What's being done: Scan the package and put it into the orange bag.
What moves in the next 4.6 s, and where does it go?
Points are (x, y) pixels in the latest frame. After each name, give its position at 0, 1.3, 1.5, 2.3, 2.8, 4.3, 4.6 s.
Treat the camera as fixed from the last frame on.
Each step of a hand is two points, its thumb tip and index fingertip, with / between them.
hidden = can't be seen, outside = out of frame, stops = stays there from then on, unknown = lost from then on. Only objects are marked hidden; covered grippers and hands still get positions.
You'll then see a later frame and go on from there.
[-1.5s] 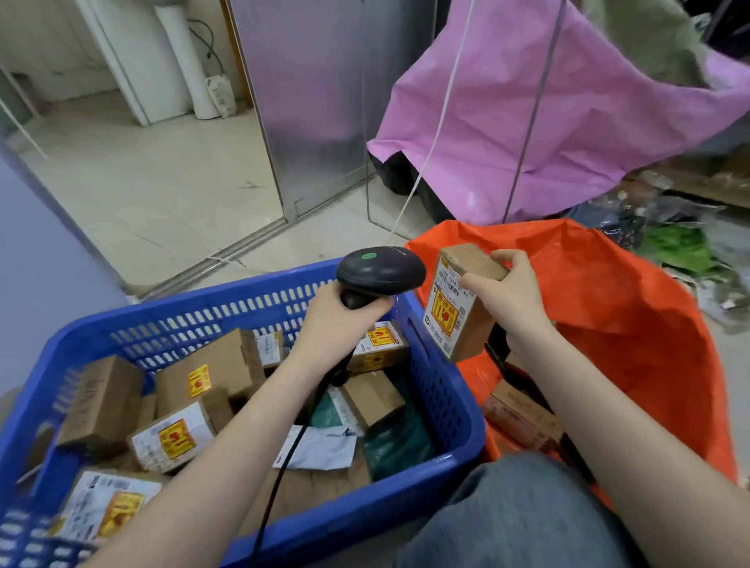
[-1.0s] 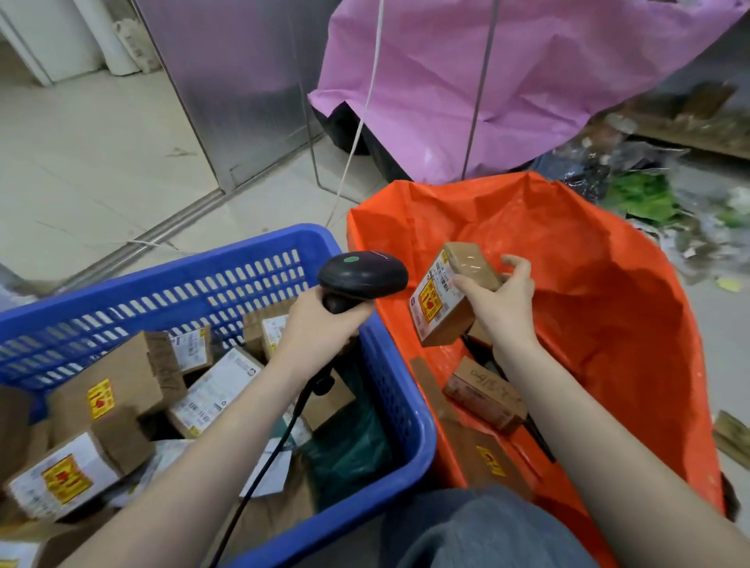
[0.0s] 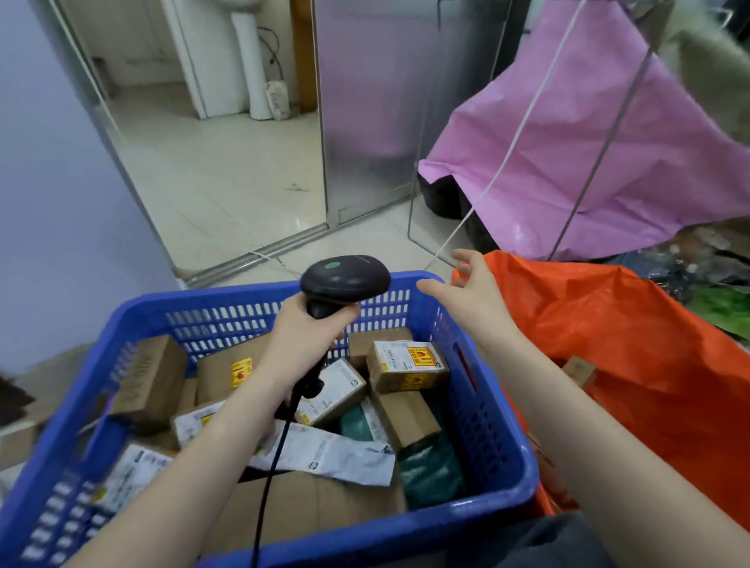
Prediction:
black barcode scanner: (337, 293) (184, 394) (182, 394) (187, 315) (256, 306) (383, 282) (465, 298)
tall cardboard box with white label and fragile sticker: (205, 422) (246, 422) (247, 425) (291, 313) (345, 344) (471, 307) (557, 337)
left hand: (356, 302)/(348, 309) (204, 393)/(204, 402) (202, 391)/(202, 403) (217, 318)/(206, 320) (287, 314)/(279, 312) (405, 290)/(393, 300) (476, 313)/(464, 322)
right hand: (422, 276)/(450, 248) (237, 417)/(270, 382) (229, 421)/(265, 388) (281, 354)/(323, 314) (313, 340)/(353, 302) (463, 296)/(496, 281) (552, 331)/(584, 322)

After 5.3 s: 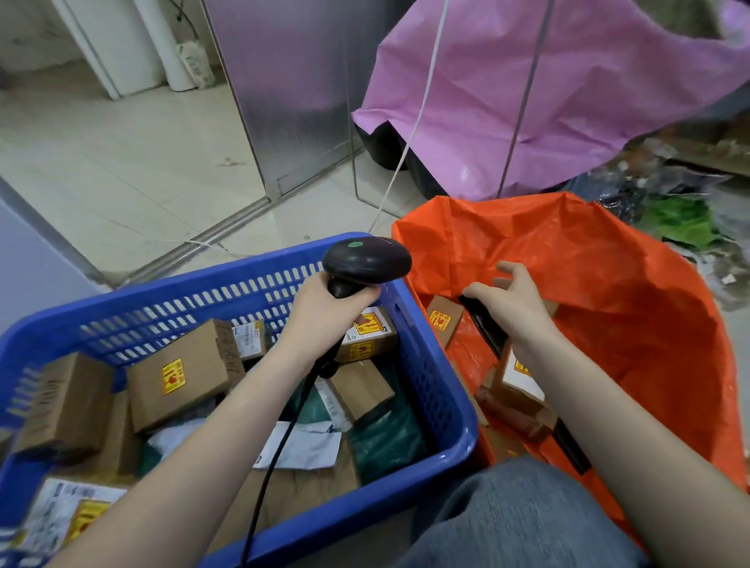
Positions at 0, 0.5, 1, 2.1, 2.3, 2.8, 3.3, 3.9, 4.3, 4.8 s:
black barcode scanner: (360, 273) (175, 297) (100, 357) (166, 394) (146, 360) (115, 331) (132, 325) (145, 334) (139, 333) (185, 265)
long white plastic mailer: (293, 446) (293, 446) (293, 446) (290, 443) (288, 422) (294, 359) (285, 348) (287, 350) (284, 345) (370, 288)
left hand: (376, 284)/(370, 293) (202, 307)/(192, 316) (122, 364)/(115, 370) (175, 407)/(171, 413) (157, 374)/(156, 374) (139, 345)/(139, 345) (152, 335)/(152, 342) (166, 345)/(156, 362) (162, 343)/(167, 341) (209, 280)/(205, 285)
right hand: (463, 284)/(494, 259) (293, 283)/(319, 247) (209, 347)/(229, 308) (231, 447)/(249, 424) (226, 433)/(239, 406) (224, 338)/(233, 336) (229, 314)/(230, 313) (232, 314)/(237, 316) (231, 313)/(234, 315) (336, 253)/(333, 248)

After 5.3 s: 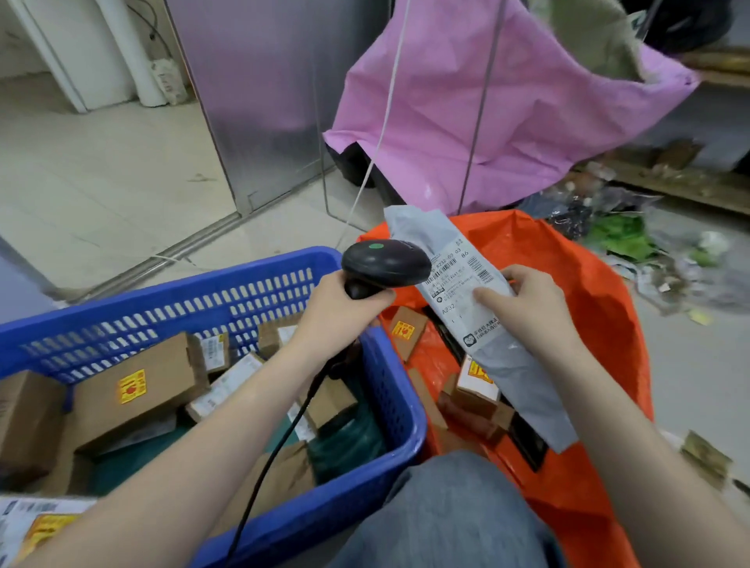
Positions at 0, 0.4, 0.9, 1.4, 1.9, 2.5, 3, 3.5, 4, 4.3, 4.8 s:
black barcode scanner: (379, 273) (385, 293) (255, 266) (178, 313) (216, 337) (215, 332) (134, 285) outside outside outside outside
long white plastic mailer: (480, 322) (431, 374) stops
cardboard box with two fragile stickers: (287, 337) (287, 337) (287, 337) (287, 337) (305, 342) (300, 342) (253, 330) (204, 333) (168, 303) (204, 265) (196, 252)
left hand: (390, 292)/(375, 303) (399, 310)/(384, 318) (277, 280)/(267, 286) (199, 323)/(191, 331) (229, 344)/(227, 348) (230, 339)/(228, 341) (179, 291)/(156, 289) (9, 276)/outside outside outside outside
right hand: (475, 289)/(478, 284) (474, 309)/(486, 283) (369, 268)/(378, 228) (254, 317)/(265, 274) (290, 363)/(280, 309) (268, 360)/(282, 312) (164, 328)/(242, 275) (94, 308)/(166, 248) (27, 290)/(138, 227) (82, 236)/(206, 185) (26, 223)/(180, 148)

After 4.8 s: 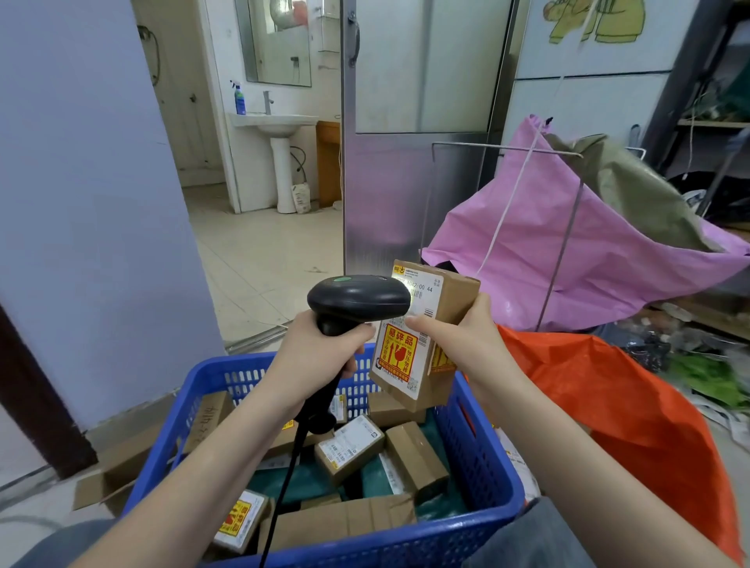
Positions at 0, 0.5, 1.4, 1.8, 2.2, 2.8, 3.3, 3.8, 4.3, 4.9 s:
black barcode scanner: (350, 310) (389, 316) (503, 383) (448, 367) (336, 357) (266, 399) (275, 402) (277, 347) (322, 324) (322, 318)
cardboard box with two fragile stickers: (422, 334) (454, 344) (554, 469) stops
wide flat cardboard box with fragile sticker: (293, 433) (293, 433) (293, 433) (293, 433) (293, 433) (293, 433) (297, 413) (309, 376) (359, 328) (384, 301)
left hand: (369, 323)/(364, 341) (410, 329)/(404, 330) (516, 399)/(511, 403) (460, 382)/(457, 382) (352, 368)/(348, 370) (279, 406)/(277, 407) (288, 409)/(286, 410) (299, 350)/(291, 351) (347, 330)/(339, 327) (352, 321)/(336, 310)
right hand: (408, 317)/(448, 292) (443, 320)/(481, 305) (554, 422)/(584, 415) (520, 387)/(540, 369) (406, 370)/(424, 347) (318, 414)/(339, 400) (307, 421)/(326, 410) (328, 388)/(324, 354) (387, 366)/(354, 326) (424, 315)/(433, 283)

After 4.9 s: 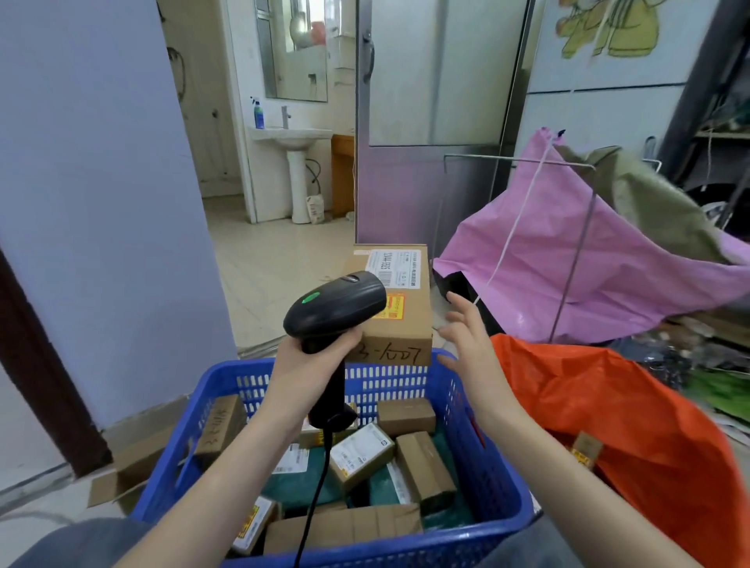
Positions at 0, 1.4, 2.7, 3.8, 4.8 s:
black barcode scanner: (330, 320) (332, 331) (475, 374) (320, 372) (332, 437)
wide flat cardboard box with fragile sticker: (390, 303) (404, 334) (566, 418) (524, 448) (524, 448)
left hand: (360, 323)/(344, 312) (346, 346)/(342, 339) (486, 385)/(475, 394) (331, 385)/(327, 389) (343, 444)/(339, 443)
right hand: (431, 319)/(440, 289) (419, 334)/(430, 320) (591, 406)/(600, 403) (391, 364)/(406, 350) (360, 450)/(375, 458)

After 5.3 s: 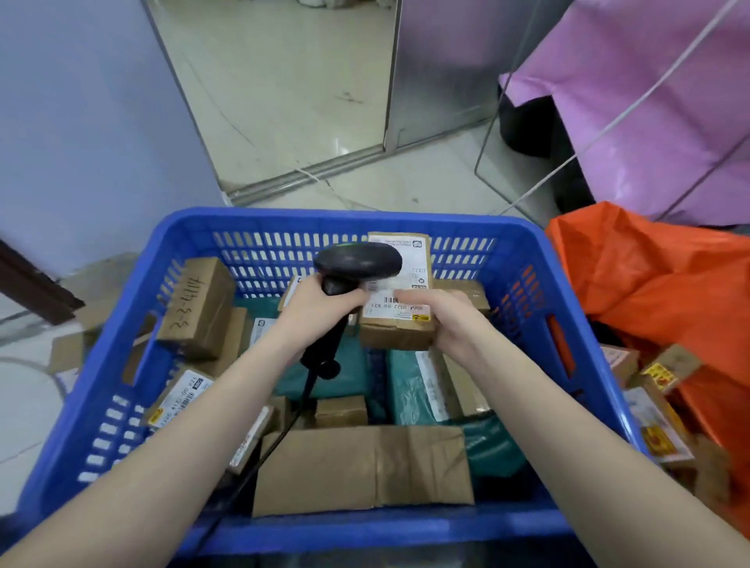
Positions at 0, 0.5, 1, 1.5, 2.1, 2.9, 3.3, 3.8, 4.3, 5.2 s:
black barcode scanner: (350, 272) (349, 225) (491, 239) (531, 264) (662, 288) (643, 349) (587, 299) (409, 300) (387, 332) (417, 215)
small cardboard box with large white label: (397, 290) (527, 217) outside outside outside (694, 478) (694, 478) (694, 478) (694, 478) hidden
narrow taped cardboard box with handwriting: (464, 384) (464, 384) (464, 384) (464, 384) (464, 384) (464, 384) (464, 384) (464, 384) (459, 368) (519, 262)
left hand: (375, 294)/(366, 290) (390, 267)/(374, 266) (544, 305)/(482, 322) (608, 323)/(539, 312) (687, 322)/(646, 333) (661, 373)/(629, 371) (606, 325)/(587, 326) (426, 318)/(414, 322) (393, 346)/(385, 352) (457, 236)/(432, 251)
right hand: (383, 296)/(407, 293) (510, 242)/(529, 216) outside outside outside (725, 413)/(733, 396) (675, 314)/(686, 280) (470, 314)/(488, 283) (438, 380)/(478, 342) (526, 265)/(524, 247)

